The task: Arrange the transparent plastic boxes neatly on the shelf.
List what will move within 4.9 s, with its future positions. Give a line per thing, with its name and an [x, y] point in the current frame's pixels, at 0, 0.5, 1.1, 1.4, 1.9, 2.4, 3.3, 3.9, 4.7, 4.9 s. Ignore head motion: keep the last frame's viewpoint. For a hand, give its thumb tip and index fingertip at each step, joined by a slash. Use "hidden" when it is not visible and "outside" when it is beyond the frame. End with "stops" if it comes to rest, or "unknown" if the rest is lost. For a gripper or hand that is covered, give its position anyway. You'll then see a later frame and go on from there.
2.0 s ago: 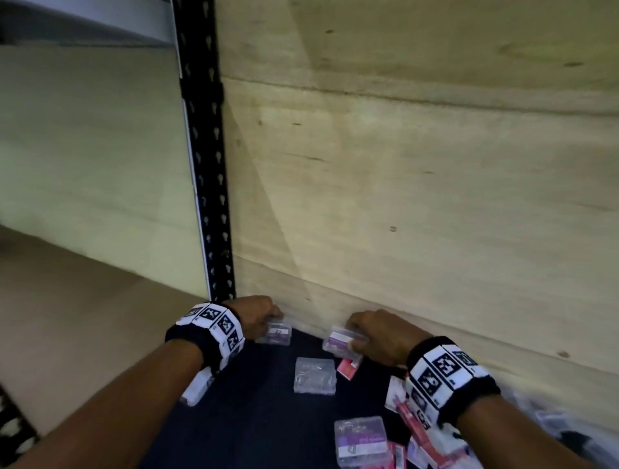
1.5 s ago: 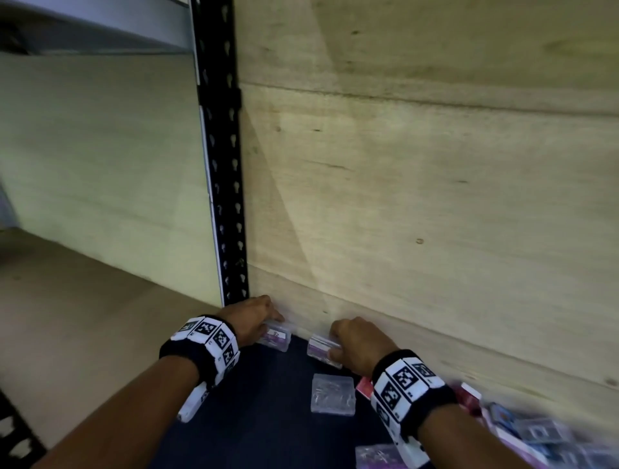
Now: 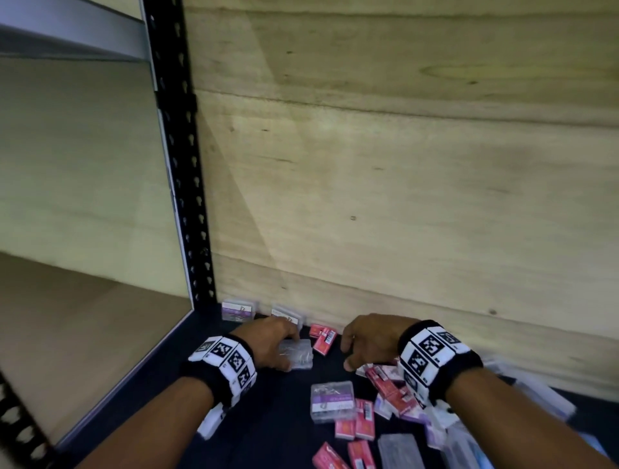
clear plastic box with purple label: [296, 354] [287, 363] [260, 363] [259, 359] [260, 358] [250, 353] [230, 335] stops
clear plastic box with purple label: [333, 401] [328, 402] [328, 363] [318, 364] [307, 363] [304, 359] [280, 342] stops
left hand: [290, 366]/[297, 339] [278, 375]/[288, 352] [251, 359]/[262, 356] [256, 345]/[262, 347] [261, 357]/[266, 337] [242, 349]/[255, 336] [232, 308]/[238, 300] [239, 308]/[246, 299] [293, 310]/[300, 301] [340, 332]/[345, 322]
right hand: [343, 367]/[345, 350] [334, 424]/[343, 393] [341, 382]/[323, 357] [324, 378]/[314, 355] [307, 367]/[301, 344] [311, 361]/[307, 343] [287, 316]/[291, 309] [302, 315]/[295, 309] [356, 322]/[351, 313] [405, 335]/[398, 326]

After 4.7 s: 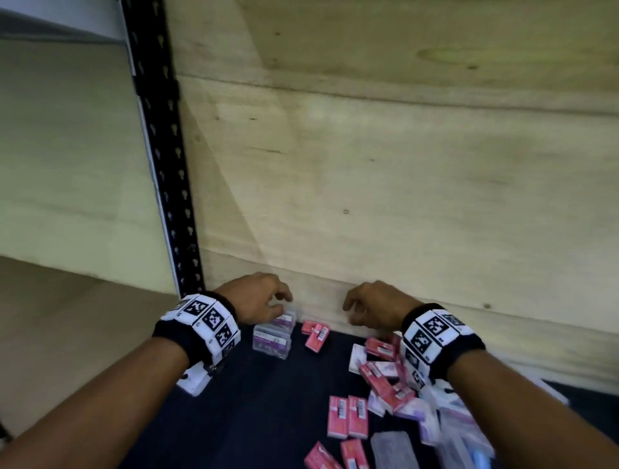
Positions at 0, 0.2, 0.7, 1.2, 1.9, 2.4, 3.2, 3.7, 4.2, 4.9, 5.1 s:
clear plastic box with purple label: hidden [428, 377] [439, 380] [434, 378] [427, 374] [370, 355] [212, 376] [202, 373] [210, 360] stops
clear plastic box with purple label: hidden hidden [485, 370] [484, 365] [507, 362] [451, 350] [296, 365] [273, 369] [263, 364] stops
left hand: [285, 308]/[292, 298] [334, 330]/[339, 319] [433, 378]/[434, 358] [432, 381]/[427, 358] [419, 373]/[425, 352] [360, 359]/[368, 334] [201, 379]/[215, 359] [189, 373]/[203, 354] [199, 357]/[212, 338] [229, 333]/[236, 311] [285, 336]/[289, 314]
right hand: [351, 319]/[346, 309] [400, 332]/[393, 322] [500, 384]/[491, 369] [494, 372]/[478, 343] [508, 371]/[510, 352] [435, 348]/[449, 332] [295, 393]/[292, 353] [280, 383]/[281, 361] [262, 365]/[262, 343] [297, 348]/[294, 327] [354, 345]/[350, 325]

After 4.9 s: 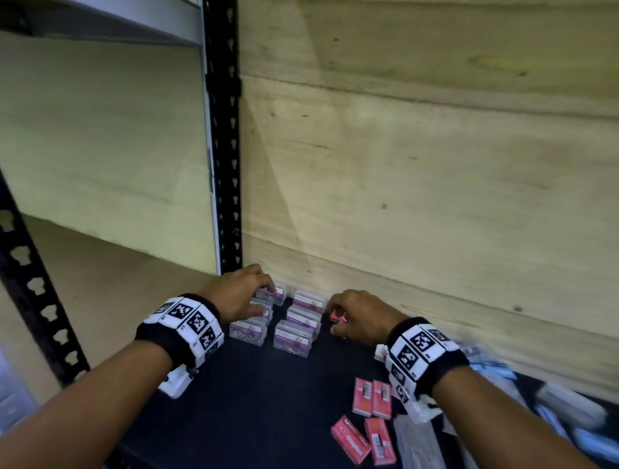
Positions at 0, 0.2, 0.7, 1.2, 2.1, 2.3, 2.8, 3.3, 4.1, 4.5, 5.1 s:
clear plastic box with purple label: [483, 462] [483, 462] [483, 462] [483, 462] [469, 423] [422, 392] [287, 367] [252, 367] [225, 384] [223, 368] [237, 356]
clear plastic box with purple label: [502, 393] [502, 393] [502, 393] [500, 392] [503, 374] [468, 358] [366, 357] [323, 375] [299, 377] [301, 377] [293, 367]
left hand: [268, 308]/[275, 290] [320, 315]/[324, 296] [448, 396]/[446, 378] [459, 444]/[456, 403] [469, 422]/[470, 403] [422, 392]/[423, 372] [286, 365]/[291, 350] [243, 372]/[255, 354] [223, 378]/[245, 351] [229, 372]/[249, 344] [235, 359]/[252, 340]
right hand: [329, 328]/[326, 310] [383, 331]/[379, 314] [534, 390]/[525, 371] [529, 409]/[511, 377] [517, 387]/[508, 366] [486, 362]/[480, 356] [370, 331]/[379, 349] [300, 360]/[317, 351] [290, 382]/[279, 353] [315, 391]/[306, 363] [302, 372]/[301, 346]

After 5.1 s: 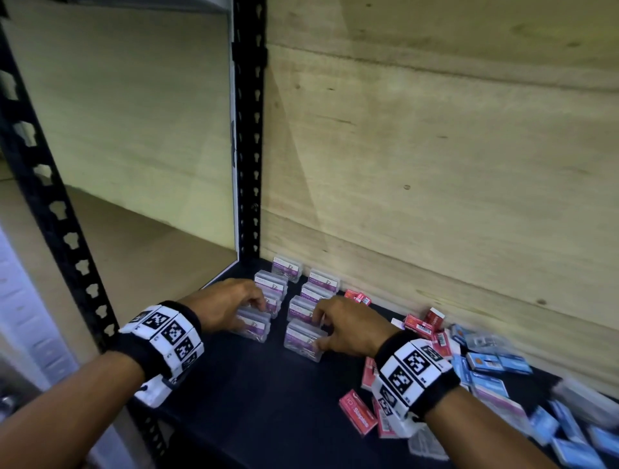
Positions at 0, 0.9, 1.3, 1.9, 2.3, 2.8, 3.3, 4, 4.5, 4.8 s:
clear plastic box with purple label: [427, 444] [427, 444] [427, 444] [436, 432] [438, 421] [347, 380] [271, 368] [274, 364] [277, 349] [265, 356]
clear plastic box with purple label: [503, 408] [503, 408] [503, 408] [498, 409] [492, 394] [399, 362] [334, 371] [333, 372] [322, 373] [318, 372]
left hand: [249, 328]/[265, 311] [272, 315]/[284, 301] [386, 367]/[387, 347] [433, 464]/[437, 409] [439, 444]/[439, 401] [358, 388]/[338, 368] [299, 366]/[264, 349] [272, 360]/[304, 353] [274, 344]/[295, 327] [249, 349]/[262, 331]
right hand: [312, 344]/[313, 320] [339, 342]/[332, 322] [450, 366]/[439, 346] [502, 429]/[490, 387] [492, 425]/[489, 375] [397, 383]/[390, 347] [338, 384]/[333, 359] [337, 378]/[332, 354] [325, 381]/[321, 360] [320, 380]/[318, 355]

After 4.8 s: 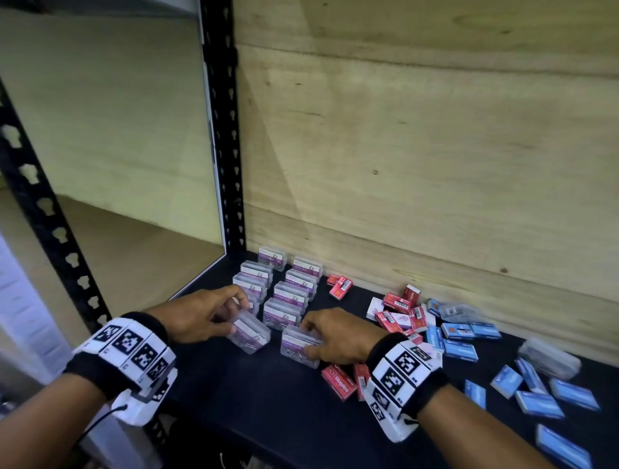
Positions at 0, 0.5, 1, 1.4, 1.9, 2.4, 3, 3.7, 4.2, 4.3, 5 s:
clear plastic box with purple label: [248, 332] [233, 330] [232, 329] [228, 324] stops
clear plastic box with purple label: [301, 346] [296, 344] [282, 341] [274, 338] [271, 334] stops
clear plastic box with purple label: [461, 313] [461, 313] [461, 313] [461, 313] [461, 313] [461, 313] [468, 315] [408, 300] [280, 349] [266, 361] [252, 385]
clear plastic box with purple label: [549, 359] [549, 359] [549, 359] [549, 359] [549, 359] [549, 359] [552, 357] [487, 327] [343, 352] [325, 363] [311, 392]
left hand: [235, 330]/[247, 312] [216, 329]/[225, 317] [225, 334]/[237, 316] [221, 327]/[229, 314] [311, 313]/[312, 299] [436, 339]/[436, 327] [466, 322]/[466, 303] [408, 303]/[413, 288] [275, 351]/[285, 336] [261, 364]/[271, 351] [255, 367]/[255, 370]
right hand: [302, 352]/[301, 332] [301, 344]/[302, 330] [287, 340]/[287, 328] [277, 337]/[277, 325] [359, 333]/[357, 318] [506, 326]/[504, 314] [559, 367]/[552, 351] [478, 334]/[485, 318] [350, 361]/[344, 340] [332, 370]/[323, 347] [313, 411]/[309, 377]

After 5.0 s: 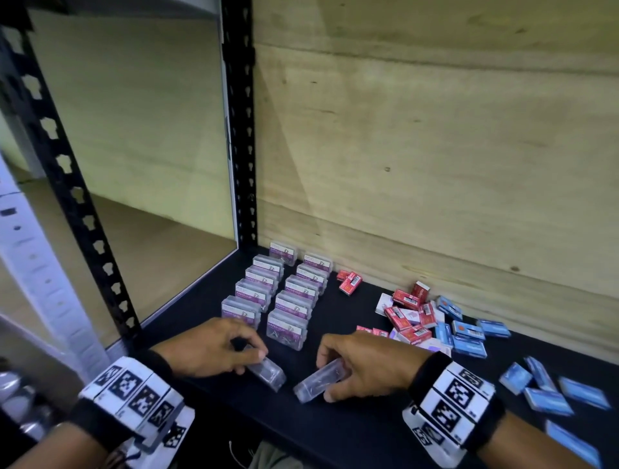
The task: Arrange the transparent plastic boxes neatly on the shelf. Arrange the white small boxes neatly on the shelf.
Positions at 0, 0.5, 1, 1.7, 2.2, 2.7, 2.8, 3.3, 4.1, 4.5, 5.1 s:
clear plastic box with purple label: [265, 371] [262, 371] [245, 355] [236, 347] [231, 344] [230, 342] [229, 339] [225, 333] hidden hidden hidden
clear plastic box with purple label: [322, 380] [322, 390] [318, 383] [292, 356] [280, 356] [274, 355] [273, 353] [268, 350] stops
left hand: [269, 354]/[268, 357] [254, 366]/[265, 359] [238, 354]/[260, 332] [242, 352]/[264, 333] [231, 348]/[245, 330] [225, 344]/[239, 333] [223, 342]/[237, 330] [220, 334]/[234, 324] [352, 283]/[348, 273] [384, 295]/[385, 286] [377, 311]/[397, 287]
right hand: [324, 398]/[320, 366] [327, 410]/[317, 368] [324, 402]/[309, 359] [285, 355]/[278, 331] [278, 355]/[278, 329] [284, 357]/[282, 343] [282, 356]/[280, 342] [275, 350]/[274, 336] [415, 296]/[415, 287] [444, 311]/[438, 303] [422, 313]/[418, 306]

